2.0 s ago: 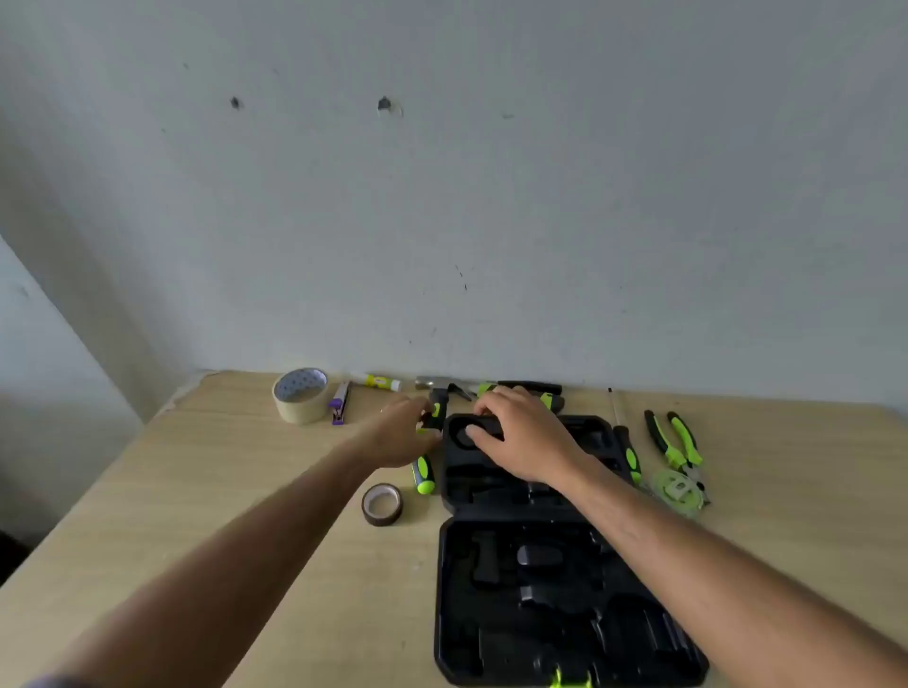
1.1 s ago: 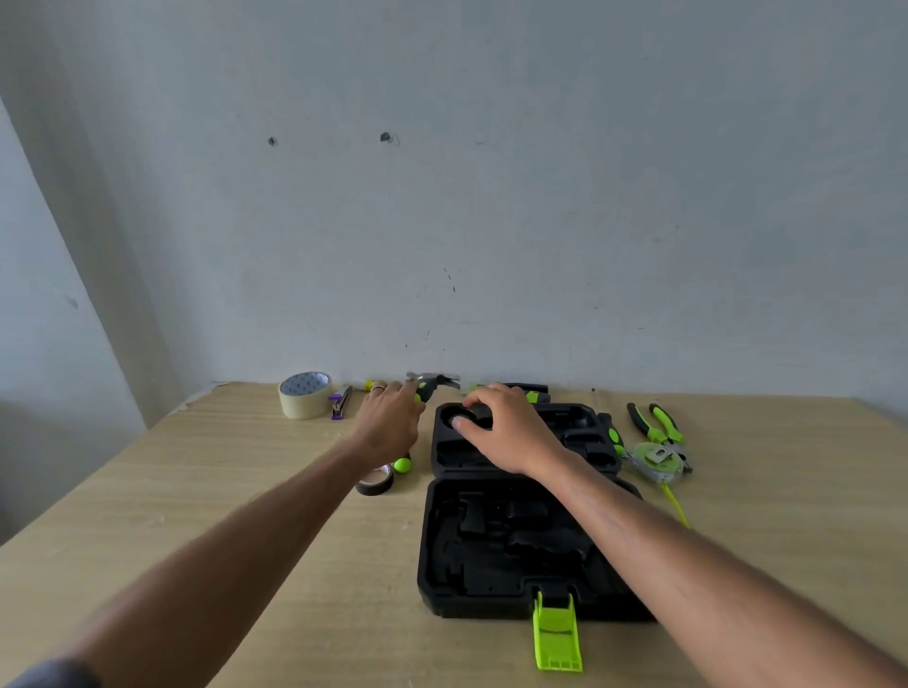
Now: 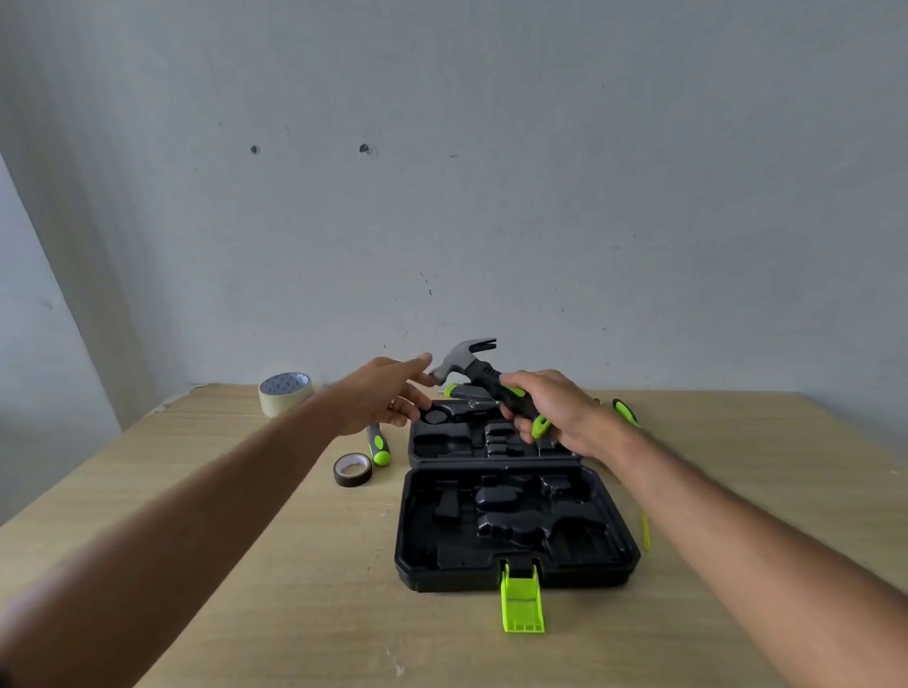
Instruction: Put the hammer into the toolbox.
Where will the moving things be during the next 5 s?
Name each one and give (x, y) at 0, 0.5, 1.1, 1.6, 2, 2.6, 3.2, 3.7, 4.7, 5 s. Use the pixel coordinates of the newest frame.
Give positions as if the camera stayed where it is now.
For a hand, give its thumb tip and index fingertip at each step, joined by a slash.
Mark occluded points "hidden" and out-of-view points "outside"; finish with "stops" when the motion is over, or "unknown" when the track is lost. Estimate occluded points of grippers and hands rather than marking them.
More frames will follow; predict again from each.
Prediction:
claw hammer with black and green handle: (491, 380) (486, 437) (472, 500) (465, 515) (468, 531) (470, 532) stops
left hand: (431, 358)/(433, 389) (423, 427)/(436, 421) (431, 495)/(439, 463) (433, 505)/(441, 470) (427, 522)/(441, 499) (429, 502)/(410, 500) (422, 512)/(414, 509) (420, 512)/(417, 504) (420, 527)/(423, 506) (426, 528)/(414, 505)
right hand: (501, 380)/(496, 403) (489, 430)/(488, 450) (476, 522)/(474, 494) (468, 528)/(470, 509) (470, 516)/(467, 509) (526, 523)/(539, 519) (534, 531)/(549, 515) (523, 544)/(550, 526) stops

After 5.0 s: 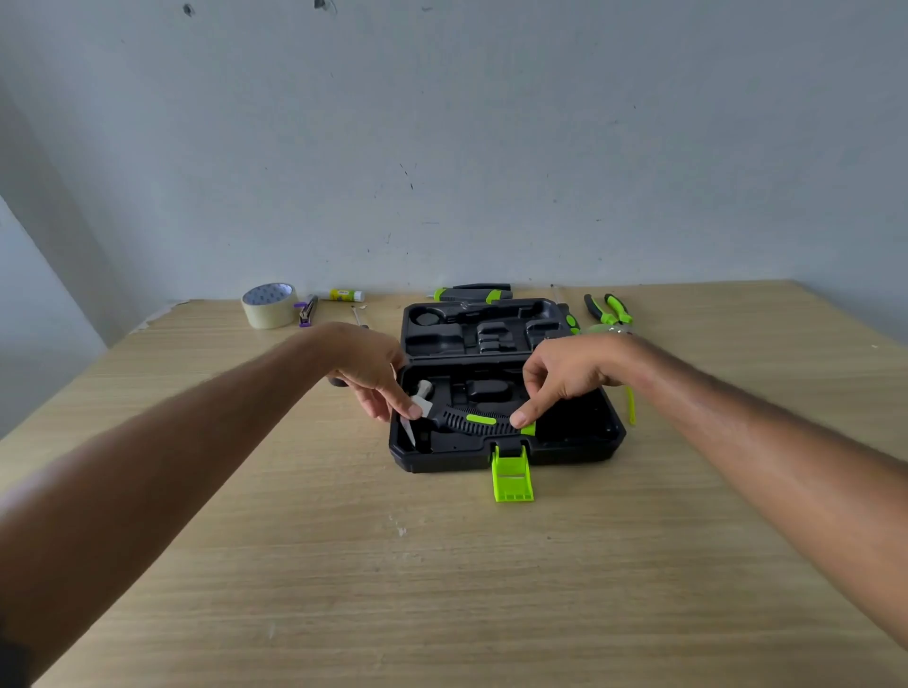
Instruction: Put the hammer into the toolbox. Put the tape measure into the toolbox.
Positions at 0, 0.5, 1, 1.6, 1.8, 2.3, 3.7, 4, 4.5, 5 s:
green tape measure: (616, 331) (609, 330) (604, 330) (562, 320) (533, 316) (554, 357) (579, 414) stops
left hand: (419, 414)/(408, 399) (521, 359)/(504, 344) (542, 383)/(527, 341) (555, 319)/(553, 323) (527, 317)/(524, 314) (550, 383)/(540, 351) (566, 418)/(579, 394) (570, 417)/(581, 396) (560, 396)/(576, 387) (558, 382)/(586, 379)
right hand: (510, 423)/(539, 405) (577, 336)/(588, 328) (591, 343)/(596, 329) (550, 349)/(561, 291) (555, 346)/(557, 331) (587, 358)/(576, 357) (591, 389)/(580, 382) (590, 390)/(581, 382) (578, 367)/(585, 361) (581, 376)/(597, 377)

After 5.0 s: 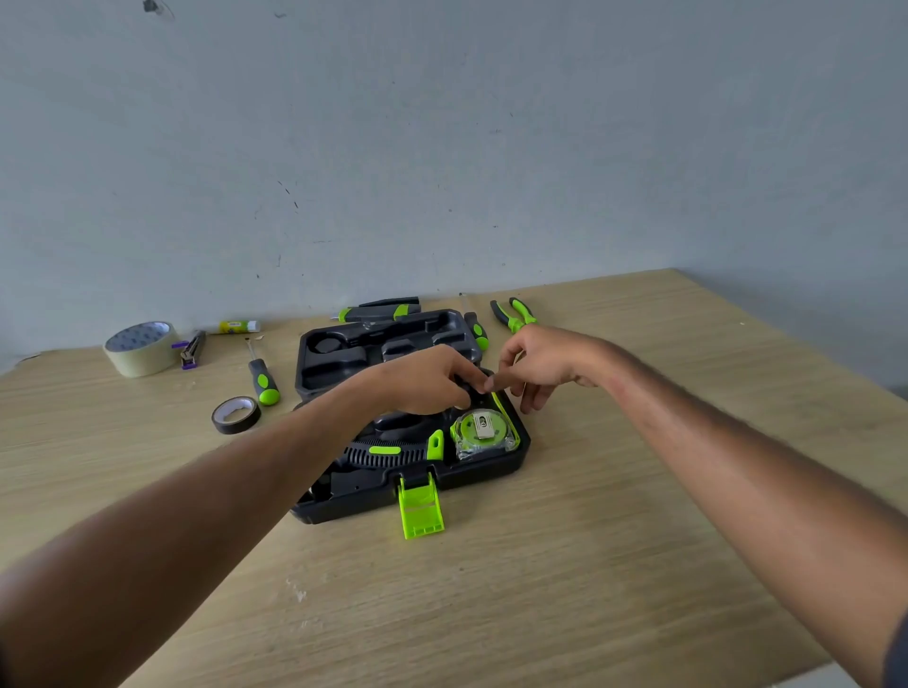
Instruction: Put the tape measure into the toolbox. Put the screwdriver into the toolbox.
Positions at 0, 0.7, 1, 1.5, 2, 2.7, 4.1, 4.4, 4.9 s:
black and green screwdriver: (474, 326) (473, 322) (479, 316) (445, 299) (414, 339) (417, 364) stops
left hand: (465, 398)/(493, 391) (452, 366)/(448, 356) (453, 364)/(448, 355) (410, 319)/(385, 286) (370, 350)/(373, 354) (367, 365)/(369, 357) (368, 374)/(309, 344) (374, 372)/(310, 343) (382, 371)/(356, 341)
right hand: (487, 389)/(503, 386) (477, 339)/(475, 322) (493, 311)/(482, 314) (478, 307)/(475, 299) (440, 341)/(442, 325) (450, 341)/(452, 345) (453, 358)/(463, 354) (454, 351)/(474, 347) (506, 336)/(528, 324)

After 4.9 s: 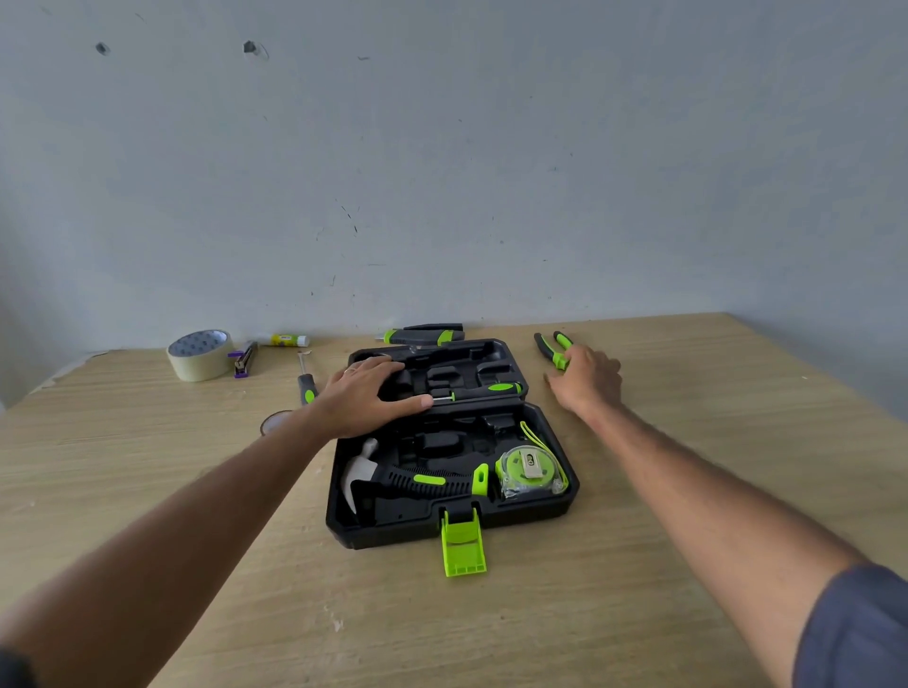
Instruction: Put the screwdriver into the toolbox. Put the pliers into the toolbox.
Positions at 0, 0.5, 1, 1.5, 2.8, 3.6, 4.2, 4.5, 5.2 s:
green and black pliers: (558, 353) (545, 348) (449, 337) (440, 389) (458, 436) (468, 436) (474, 435) (475, 436) (482, 433)
left hand: (428, 398)/(402, 365) (428, 398)/(403, 364) (391, 358)/(386, 334) (402, 403)/(395, 401) (424, 452)/(419, 423) (454, 443)/(455, 436) (458, 448)/(455, 443) (463, 455)/(460, 448) (471, 446)/(474, 426)
right hand: (550, 371)/(573, 361) (547, 356)/(552, 360) (477, 353)/(474, 339) (476, 394)/(467, 378) (536, 431)/(540, 435) (534, 411)/(535, 424) (513, 426)/(524, 425) (515, 429)/(529, 425) (517, 427)/(536, 417)

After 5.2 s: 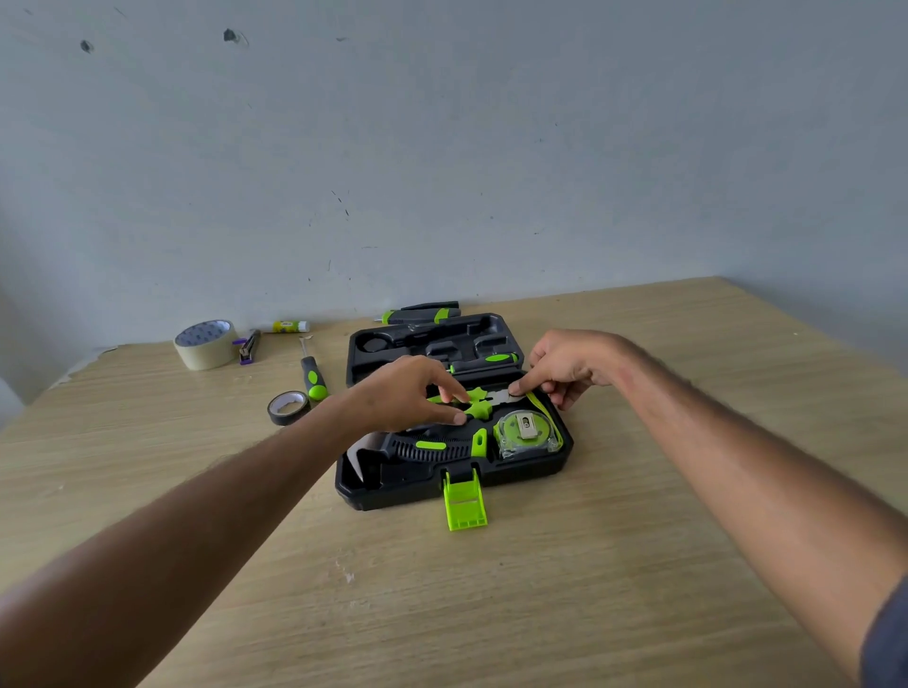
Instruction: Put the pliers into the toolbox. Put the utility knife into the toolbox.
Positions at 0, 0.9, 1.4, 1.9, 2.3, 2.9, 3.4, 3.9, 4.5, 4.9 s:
green and black utility knife: (421, 315) (421, 315) (421, 315) (421, 312) (420, 295) (447, 329) (450, 330) stops
left hand: (467, 414)/(470, 395) (465, 404)/(466, 389) (415, 334)/(400, 321) (415, 338)/(396, 319) (383, 329)/(376, 315) (422, 336)/(424, 330) (420, 335)/(427, 329) (422, 336)/(426, 331) (419, 337)/(423, 336) (378, 337)/(402, 330)
right hand: (512, 394)/(529, 384) (499, 372)/(529, 364) (441, 317)/(448, 315) (435, 321)/(428, 307) (445, 289)/(437, 288) (465, 320)/(454, 317) (474, 314)/(473, 314) (477, 322)/(475, 310) (475, 320)/(492, 310) (474, 333)/(483, 315)

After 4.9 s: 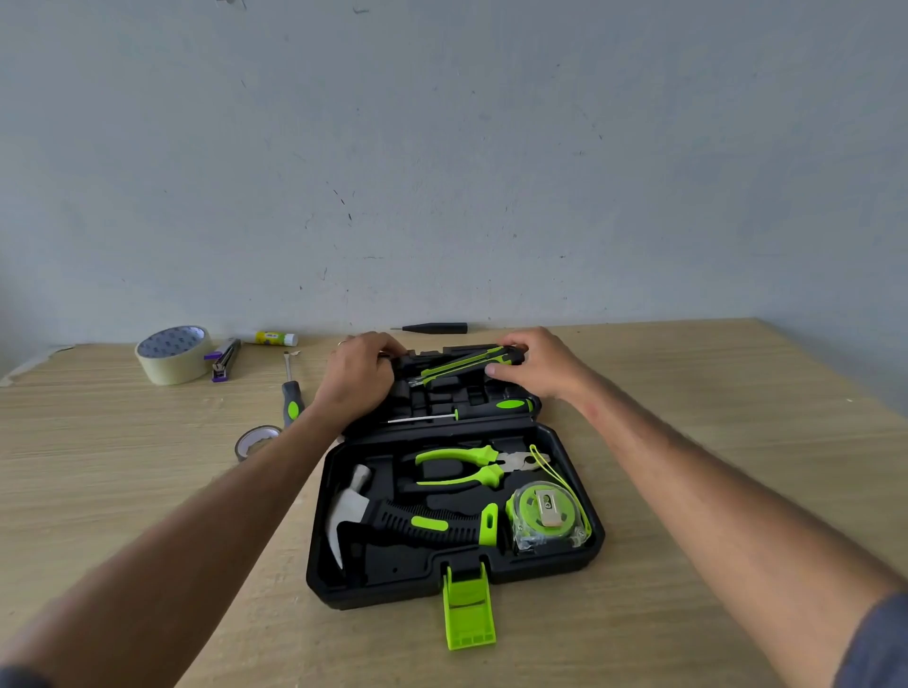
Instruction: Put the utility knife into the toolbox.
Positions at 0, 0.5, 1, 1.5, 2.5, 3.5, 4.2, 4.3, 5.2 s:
slim black voltage tester pen: (434, 328) (434, 328) (434, 328) (434, 328) (434, 328) (438, 319) (459, 381) (461, 382) (474, 383)
left hand: (374, 365)/(403, 357) (398, 362)/(417, 355) (398, 363)/(416, 365) (419, 367)/(429, 359) (412, 366)/(403, 348) (402, 360)/(403, 343) (427, 382)/(433, 378) (427, 384)/(432, 379) (427, 389)/(442, 387)
right hand: (485, 369)/(496, 346) (492, 359)/(493, 336) (486, 365)/(484, 347) (478, 356)/(491, 346) (471, 336)/(481, 328) (452, 330)/(451, 325) (481, 382)/(473, 379) (484, 385)/(477, 381) (508, 372)/(511, 364)

